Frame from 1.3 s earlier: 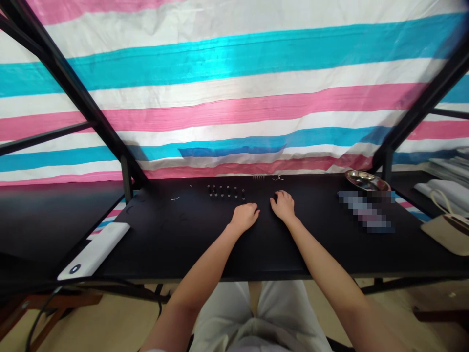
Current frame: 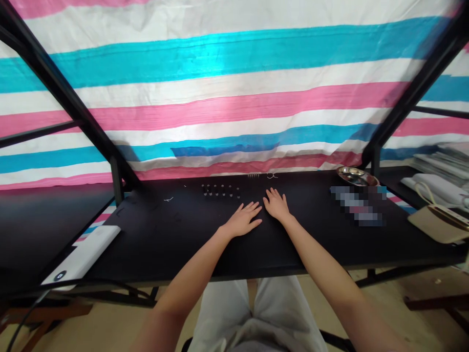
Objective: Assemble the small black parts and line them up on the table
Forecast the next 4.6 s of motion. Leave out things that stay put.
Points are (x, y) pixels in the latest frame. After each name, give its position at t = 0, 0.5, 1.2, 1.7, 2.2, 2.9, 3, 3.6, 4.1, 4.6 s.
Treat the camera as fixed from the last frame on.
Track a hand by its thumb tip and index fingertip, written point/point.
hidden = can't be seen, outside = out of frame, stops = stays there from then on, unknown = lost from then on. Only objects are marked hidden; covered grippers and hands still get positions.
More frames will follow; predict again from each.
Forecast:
small black part with silver ends: (239, 193) (239, 193) (239, 193) (238, 195) (246, 196) (248, 197) (247, 198) (250, 202) (269, 177) (268, 177)
left hand: (261, 221)/(264, 209) (258, 218)/(262, 211) (244, 200)/(245, 192) (238, 196)/(239, 191) (241, 196)/(239, 194) (247, 201)/(245, 199) (248, 202)/(247, 200) (245, 201)/(245, 200) (247, 206)/(250, 204) (248, 207)/(251, 205)

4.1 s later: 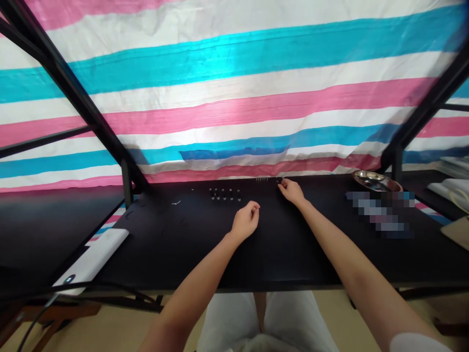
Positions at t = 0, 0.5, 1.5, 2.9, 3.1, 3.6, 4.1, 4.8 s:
small black part with silver ends: (239, 196) (239, 196) (239, 196) (240, 193) (244, 201) (260, 205) stops
left hand: (257, 212)/(260, 209) (258, 212)/(261, 210) (257, 212)/(260, 210) (239, 199)/(241, 192) (239, 199)/(243, 197) (256, 201)/(255, 199) (256, 201)/(253, 199) (253, 204)/(255, 206)
right hand: (280, 186)/(280, 186) (277, 184)/(278, 184) (280, 186)/(281, 187) (264, 217)/(256, 211) (264, 216)/(257, 209) (266, 205)/(265, 203) stops

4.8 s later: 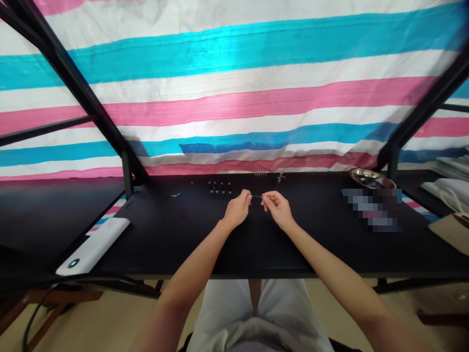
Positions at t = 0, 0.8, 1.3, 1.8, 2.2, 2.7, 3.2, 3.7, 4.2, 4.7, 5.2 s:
small black part with silver ends: (256, 197) (258, 196) (258, 197) (257, 197) (257, 197) (260, 193) (256, 197) (258, 207) (257, 202) (275, 179) (275, 180)
left hand: (250, 197)/(252, 199) (251, 200)/(253, 195) (251, 199)/(253, 199) (250, 192)/(250, 207) (251, 194)/(252, 202) (247, 193)/(248, 195) (256, 199)/(254, 198) (259, 203)/(256, 203) (254, 199)/(251, 202) (254, 206)/(255, 206) (255, 206)/(256, 208)
right hand: (264, 198)/(264, 197) (265, 197)/(265, 197) (265, 197)/(265, 197) (264, 198)/(264, 198) (263, 198)/(262, 197) (272, 193)/(271, 193) (261, 203)/(258, 200) (255, 213)/(261, 216) (257, 205)/(260, 206) (273, 182)/(276, 184) (274, 183)/(276, 184)

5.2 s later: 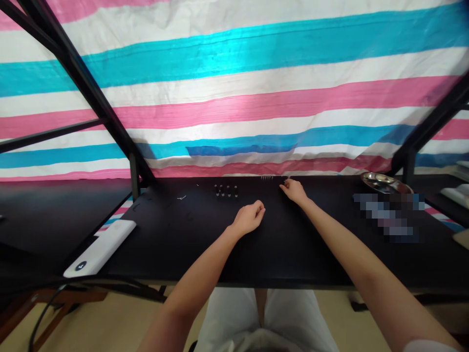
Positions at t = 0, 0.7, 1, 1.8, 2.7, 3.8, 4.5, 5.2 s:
small black part with silver ends: (236, 191) (236, 191) (236, 191) (237, 193) (261, 197) (264, 199) (265, 196) (264, 202)
left hand: (263, 210)/(264, 212) (263, 212)/(264, 213) (264, 212)/(265, 212) (240, 200)/(235, 181) (253, 200)/(254, 196) (259, 201)/(257, 205) (261, 204)/(260, 200) (263, 206)/(260, 205)
right hand: (281, 186)/(284, 188) (286, 187)/(287, 188) (285, 188)/(287, 187) (290, 188)/(291, 184) (288, 188)/(285, 185) (270, 195)/(268, 198) (273, 198)/(268, 194) (263, 208)/(264, 211)

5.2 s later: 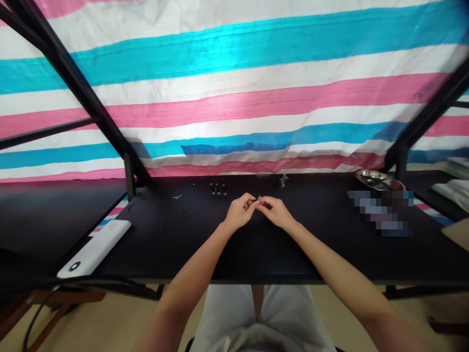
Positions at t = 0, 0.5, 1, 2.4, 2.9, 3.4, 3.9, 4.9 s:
small black part with silver ends: (257, 200) (271, 194) (283, 185) (284, 186) stops
small black part with silver ends: (224, 189) (224, 189) (224, 189) (224, 189) (222, 190) (244, 193) (260, 198) (258, 200)
left hand: (257, 204)/(255, 203) (257, 203)/(258, 203) (259, 206)/(257, 212) (246, 197)/(247, 194) (224, 194)/(224, 184) (238, 194)/(239, 192) (253, 199)/(253, 198) (252, 199)/(254, 205)
right hand: (257, 206)/(258, 209) (267, 200)/(271, 203) (280, 188)/(281, 191) (281, 190)/(284, 190) (285, 196)/(287, 195) (278, 191)/(278, 195) (266, 197)/(266, 198) (265, 198)/(264, 199)

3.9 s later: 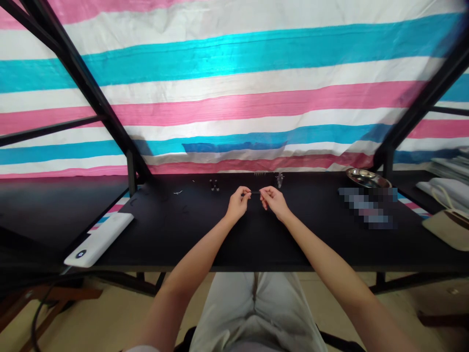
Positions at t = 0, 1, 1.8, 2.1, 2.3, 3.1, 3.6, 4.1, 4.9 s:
small black part with silver ends: (256, 193) (254, 193) (254, 192) (252, 195) (250, 195) (255, 200) (276, 184) (277, 185) (279, 189)
left hand: (249, 194)/(250, 193) (249, 193)/(250, 199) (245, 190)/(247, 201) (246, 190)/(246, 195) (245, 189)/(245, 194) (256, 201)/(254, 201) (255, 203)/(255, 206) (255, 203)/(256, 207) (241, 199)/(243, 193)
right hand: (261, 191)/(262, 193) (260, 191)/(260, 193) (262, 191)/(261, 191) (256, 197)/(256, 196) (256, 202)/(254, 201) (254, 206)/(255, 207) (272, 187)/(273, 189) (273, 188)/(274, 189) (279, 194)/(281, 193)

